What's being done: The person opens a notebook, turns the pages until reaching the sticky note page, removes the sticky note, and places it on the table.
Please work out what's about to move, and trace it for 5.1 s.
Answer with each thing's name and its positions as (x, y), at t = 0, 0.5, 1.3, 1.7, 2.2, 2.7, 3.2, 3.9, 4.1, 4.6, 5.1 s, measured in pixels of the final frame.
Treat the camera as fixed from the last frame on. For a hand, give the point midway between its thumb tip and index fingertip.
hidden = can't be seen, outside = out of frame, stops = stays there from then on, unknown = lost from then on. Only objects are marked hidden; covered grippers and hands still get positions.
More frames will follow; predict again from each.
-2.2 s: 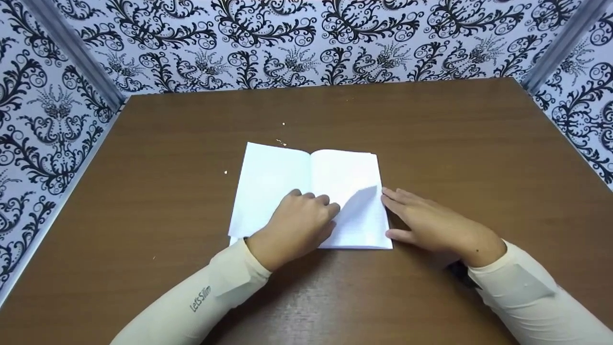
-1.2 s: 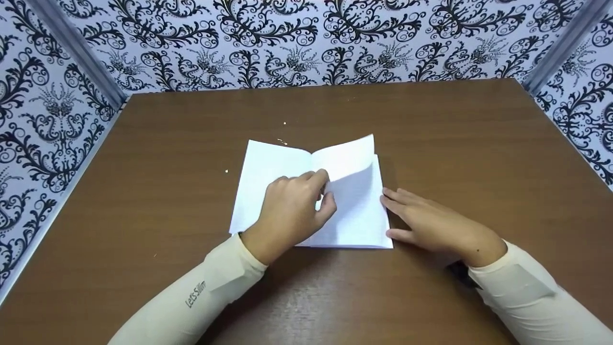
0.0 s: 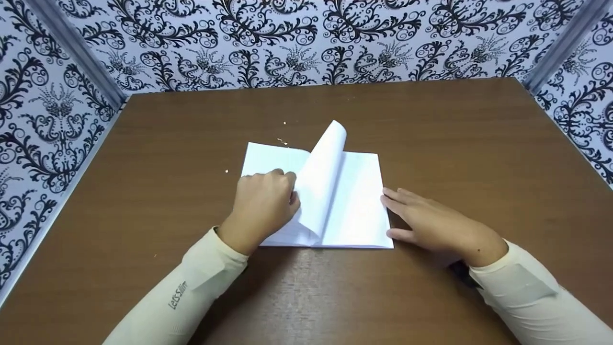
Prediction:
left hand: (286, 197) (277, 208) (272, 214) (287, 197) (328, 228) (327, 230) stops

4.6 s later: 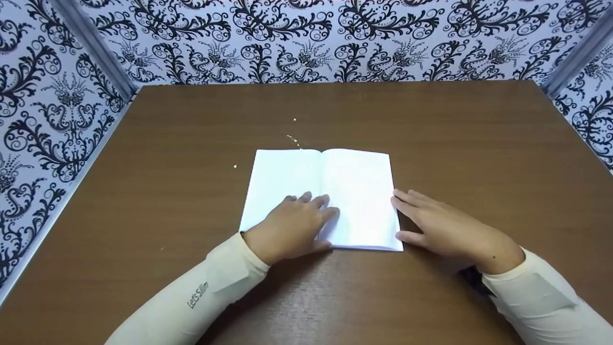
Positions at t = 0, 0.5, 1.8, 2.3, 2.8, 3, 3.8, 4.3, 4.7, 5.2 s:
left hand: (334, 232) (334, 235) (353, 219) (351, 197) (333, 189) (326, 184) (283, 195) (278, 204) (278, 198) (304, 213)

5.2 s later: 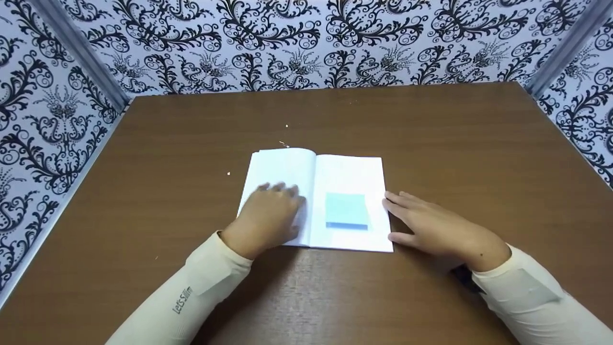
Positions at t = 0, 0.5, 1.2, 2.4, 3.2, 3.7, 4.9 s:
blue sticky note pad: (347, 210) (347, 210) (342, 205) (346, 191) (353, 178) (358, 172) (401, 157)
left hand: (297, 217) (318, 237) (326, 228) stops

